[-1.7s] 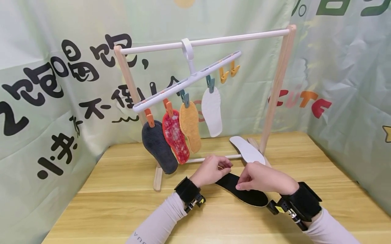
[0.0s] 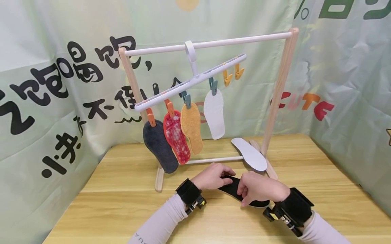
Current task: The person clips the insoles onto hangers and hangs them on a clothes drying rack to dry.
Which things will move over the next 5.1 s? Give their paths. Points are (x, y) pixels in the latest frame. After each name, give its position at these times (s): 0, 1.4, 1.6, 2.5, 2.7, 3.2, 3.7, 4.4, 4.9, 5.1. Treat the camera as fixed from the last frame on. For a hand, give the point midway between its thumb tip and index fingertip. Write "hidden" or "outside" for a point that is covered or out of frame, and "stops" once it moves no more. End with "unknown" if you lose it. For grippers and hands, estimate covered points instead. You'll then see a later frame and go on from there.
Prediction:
black insole: (233, 188) (228, 194) (228, 193) (227, 198) stops
left hand: (237, 178) (227, 185) (227, 186) (225, 190) (224, 190) (221, 188) (223, 182) (225, 185) (224, 183) (223, 183)
right hand: (244, 203) (242, 197) (243, 199) (243, 196) (242, 196) (240, 190) (247, 187) (245, 188) stops

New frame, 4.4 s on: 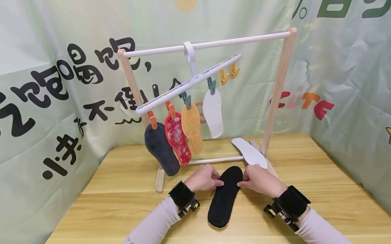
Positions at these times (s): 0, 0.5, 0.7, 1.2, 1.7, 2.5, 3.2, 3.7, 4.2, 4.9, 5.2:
black insole: (225, 197) (226, 197) (226, 197) (225, 197) (226, 196) (226, 193) (226, 187) (227, 184) (228, 182) (230, 179) (230, 176)
left hand: (226, 185) (224, 184) (224, 183) (223, 182) (222, 181) (223, 177) (223, 172) (223, 171) (223, 170) (224, 167) (224, 165)
right hand: (246, 188) (245, 188) (244, 188) (244, 188) (243, 187) (244, 185) (242, 178) (242, 174) (242, 170) (242, 164) (241, 162)

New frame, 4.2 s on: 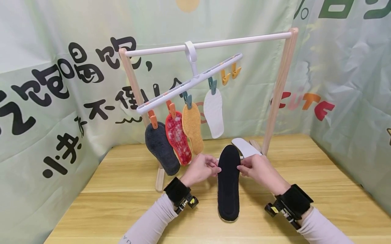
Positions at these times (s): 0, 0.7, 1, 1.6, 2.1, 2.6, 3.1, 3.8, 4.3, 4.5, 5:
black insole: (229, 182) (230, 179) (231, 176) (231, 172) (232, 167) (232, 161) (232, 155) (231, 148) (231, 146) stops
left hand: (223, 170) (224, 167) (224, 165) (225, 161) (226, 157) (227, 153) (227, 148) (226, 140) stops
right hand: (243, 171) (242, 164) (242, 162) (243, 158) (244, 154) (245, 149) (245, 145) (244, 122) (241, 97) (239, 89) (231, 78)

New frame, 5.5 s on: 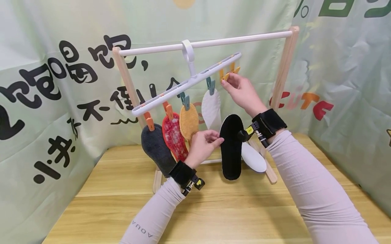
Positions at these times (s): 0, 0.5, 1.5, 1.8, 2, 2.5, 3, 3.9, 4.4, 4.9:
black insole: (232, 147) (234, 147) (232, 146) (231, 145) (232, 144) (232, 143) (230, 141) (229, 138) stops
left hand: (226, 140) (228, 140) (227, 138) (225, 137) (226, 136) (225, 134) (224, 132) (223, 129) stops
right hand: (226, 78) (228, 79) (228, 82) (228, 84) (228, 85) stops

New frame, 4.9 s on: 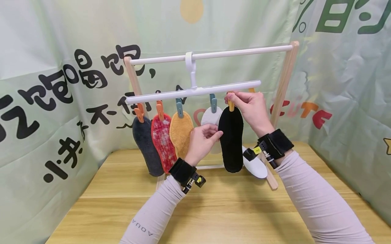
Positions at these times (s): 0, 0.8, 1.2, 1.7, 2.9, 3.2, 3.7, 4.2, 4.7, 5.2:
black insole: (232, 140) (231, 139) (230, 137) (238, 119) stops
left hand: (225, 132) (224, 131) (223, 131) (223, 132) (231, 144) (233, 147) (237, 154) (241, 160) (242, 163) (242, 165)
right hand: (230, 95) (229, 97) (230, 97) (238, 101) (250, 123) (251, 129) (253, 138) (258, 147) (266, 161) (269, 167)

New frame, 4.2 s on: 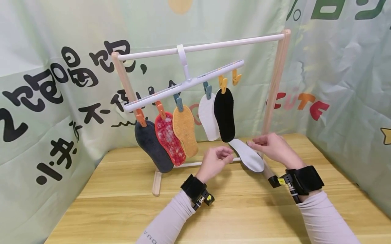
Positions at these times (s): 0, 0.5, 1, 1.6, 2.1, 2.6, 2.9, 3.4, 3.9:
white insole with dark edge: (246, 155) (246, 155) (246, 155) (247, 156) (246, 156) (245, 155) (243, 156) (241, 161) (242, 173)
left hand: (237, 156) (238, 159) (239, 161) (239, 163) stops
right hand: (254, 142) (262, 157) (265, 162) (267, 167) (264, 168) (263, 167) (261, 165) (260, 165) (258, 166)

